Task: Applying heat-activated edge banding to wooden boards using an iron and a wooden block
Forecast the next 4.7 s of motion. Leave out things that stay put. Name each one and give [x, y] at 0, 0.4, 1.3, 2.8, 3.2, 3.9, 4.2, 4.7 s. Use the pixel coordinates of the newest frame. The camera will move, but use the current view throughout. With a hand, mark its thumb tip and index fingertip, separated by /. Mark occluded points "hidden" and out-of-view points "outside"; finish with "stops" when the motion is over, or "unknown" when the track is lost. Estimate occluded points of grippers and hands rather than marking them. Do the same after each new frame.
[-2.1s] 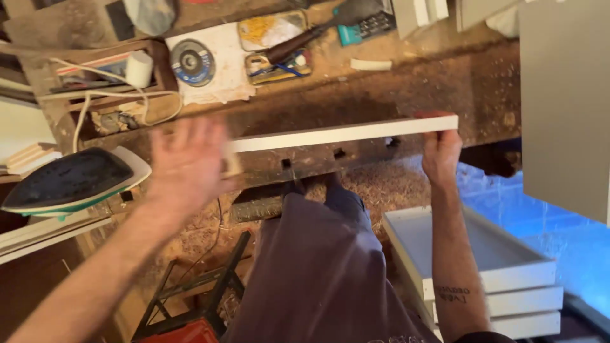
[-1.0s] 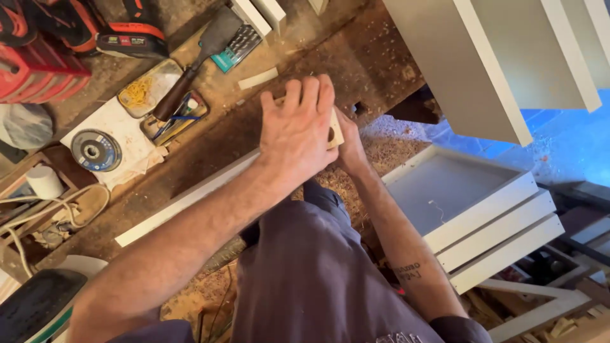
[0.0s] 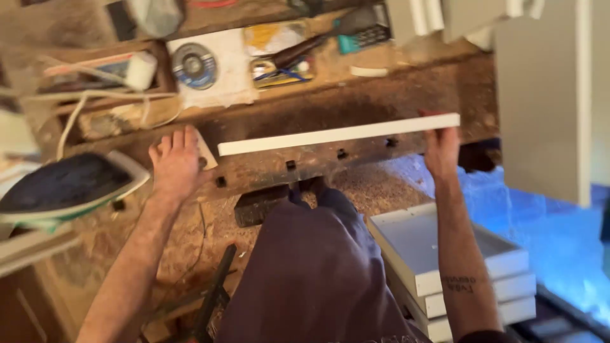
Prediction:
wide white panel: [338, 135] [337, 142] [583, 137] [569, 107] [518, 133] stops
left hand: [210, 176]/[188, 131] [257, 159]/[241, 142] [516, 71]/[530, 34] [453, 140]/[448, 114] [379, 177]/[379, 163] outside outside outside
right hand: [426, 124]/[428, 112] [435, 137]/[433, 121] [547, 224]/[548, 227] [535, 200]/[556, 206] [458, 199]/[461, 200] [241, 305]/[241, 300] outside outside

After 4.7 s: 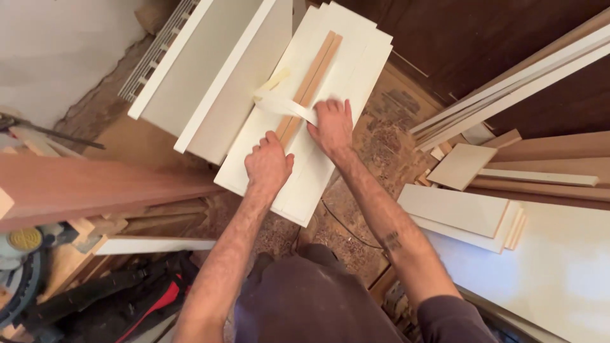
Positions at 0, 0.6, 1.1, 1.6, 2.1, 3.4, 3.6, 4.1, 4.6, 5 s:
narrow white grooved board: [302, 91] [348, 167] outside outside outside outside outside outside stops
narrow white grooved board: [311, 93] [367, 181] outside outside outside outside outside outside outside outside
white edge banding strip: [286, 105] [518, 316] outside outside outside outside outside outside outside outside
white edge banding strip: [272, 86] [557, 288] outside outside outside outside outside outside outside outside
left hand: [290, 159]/[268, 137] [302, 216]/[311, 205] outside outside outside outside outside outside outside outside
right hand: [306, 128]/[318, 107] [454, 291]/[435, 298] outside outside outside outside outside outside outside outside

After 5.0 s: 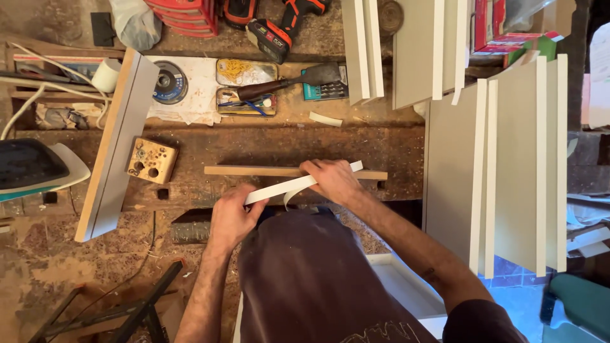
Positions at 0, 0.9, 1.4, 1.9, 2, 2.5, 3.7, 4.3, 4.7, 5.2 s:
white edge banding strip: [286, 188] [164, 122] [193, 138] [292, 196] [303, 196] [303, 184] [296, 177] stops
white edge banding strip: [291, 195] [359, 121] [317, 76] [318, 86] stops
left hand: [267, 200]/[258, 193] [117, 160]/[148, 169] [141, 175]/[159, 182] [268, 198]/[266, 194] [270, 199]/[268, 191] [227, 187]/[222, 179] [210, 174]/[203, 170] stops
right hand: [308, 184]/[306, 171] [387, 138]/[391, 139] [355, 126]/[366, 102] [324, 208]/[319, 205] [343, 212]/[340, 209] [381, 192]/[385, 192] [381, 178]/[387, 173] [379, 176]/[384, 170] [385, 174]/[386, 170] [385, 174]/[386, 171]

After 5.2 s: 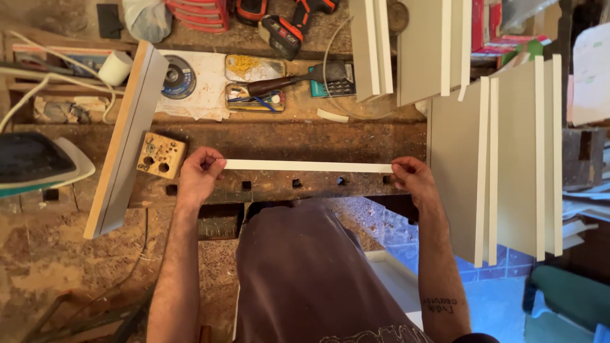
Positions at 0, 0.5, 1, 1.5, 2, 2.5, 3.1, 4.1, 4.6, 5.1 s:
white edge banding strip: [308, 167] [308, 167] [300, 171] [294, 174] [290, 173] [300, 173] [308, 171] [320, 169] [332, 169] [318, 170]
teal and white clothes iron: [40, 164] [40, 164] [40, 164] [40, 164] [40, 164] [33, 160] [142, 179] [177, 171] [180, 167] [199, 165]
left hand: [224, 161]/[223, 159] [221, 162]/[219, 160] [217, 162]/[215, 160] [215, 166]/[211, 165] outside outside [122, 188]/[104, 161] [207, 183]/[206, 157] [224, 180]/[230, 158] [255, 180]/[263, 161]
right hand: [393, 166]/[393, 163] [253, 180]/[250, 169] [222, 175]/[215, 174] [218, 179]/[213, 178] [221, 176]/[217, 175] [228, 175]/[225, 175] [234, 176]/[229, 174] [269, 169]/[267, 171] [295, 168]/[293, 170] [335, 170]/[334, 171]

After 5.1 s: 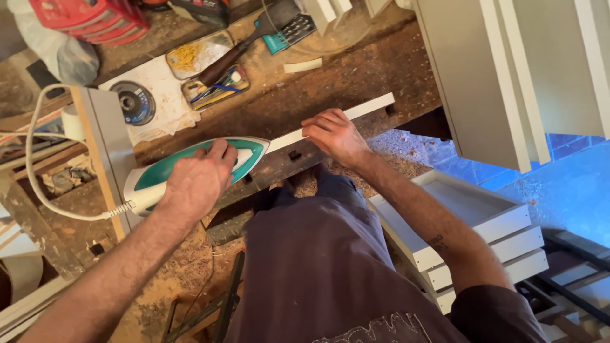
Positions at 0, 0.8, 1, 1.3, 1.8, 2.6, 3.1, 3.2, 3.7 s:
white edge banding strip: [297, 136] [344, 119] [355, 115] [378, 108] [378, 108] [378, 108] [378, 108] [378, 108] hidden
teal and white clothes iron: [195, 173] [281, 138] [298, 133] [324, 133] [354, 151] [349, 96] [372, 141] [376, 143] [377, 146]
left hand: [228, 180]/[226, 158] [300, 157]/[306, 128] [315, 152]/[322, 124] [337, 150]/[340, 124] [368, 154]/[364, 124] [356, 111]/[367, 87] [396, 144]/[389, 112] [398, 147]/[392, 114] [401, 147]/[391, 118]
right hand: [304, 135]/[305, 136] [383, 107]/[386, 105] [400, 103]/[404, 97] [425, 141]/[433, 133] [414, 276]/[413, 274] [436, 321]/[434, 318] [428, 300]/[426, 297] [427, 296]/[425, 294] [424, 296]/[422, 294]

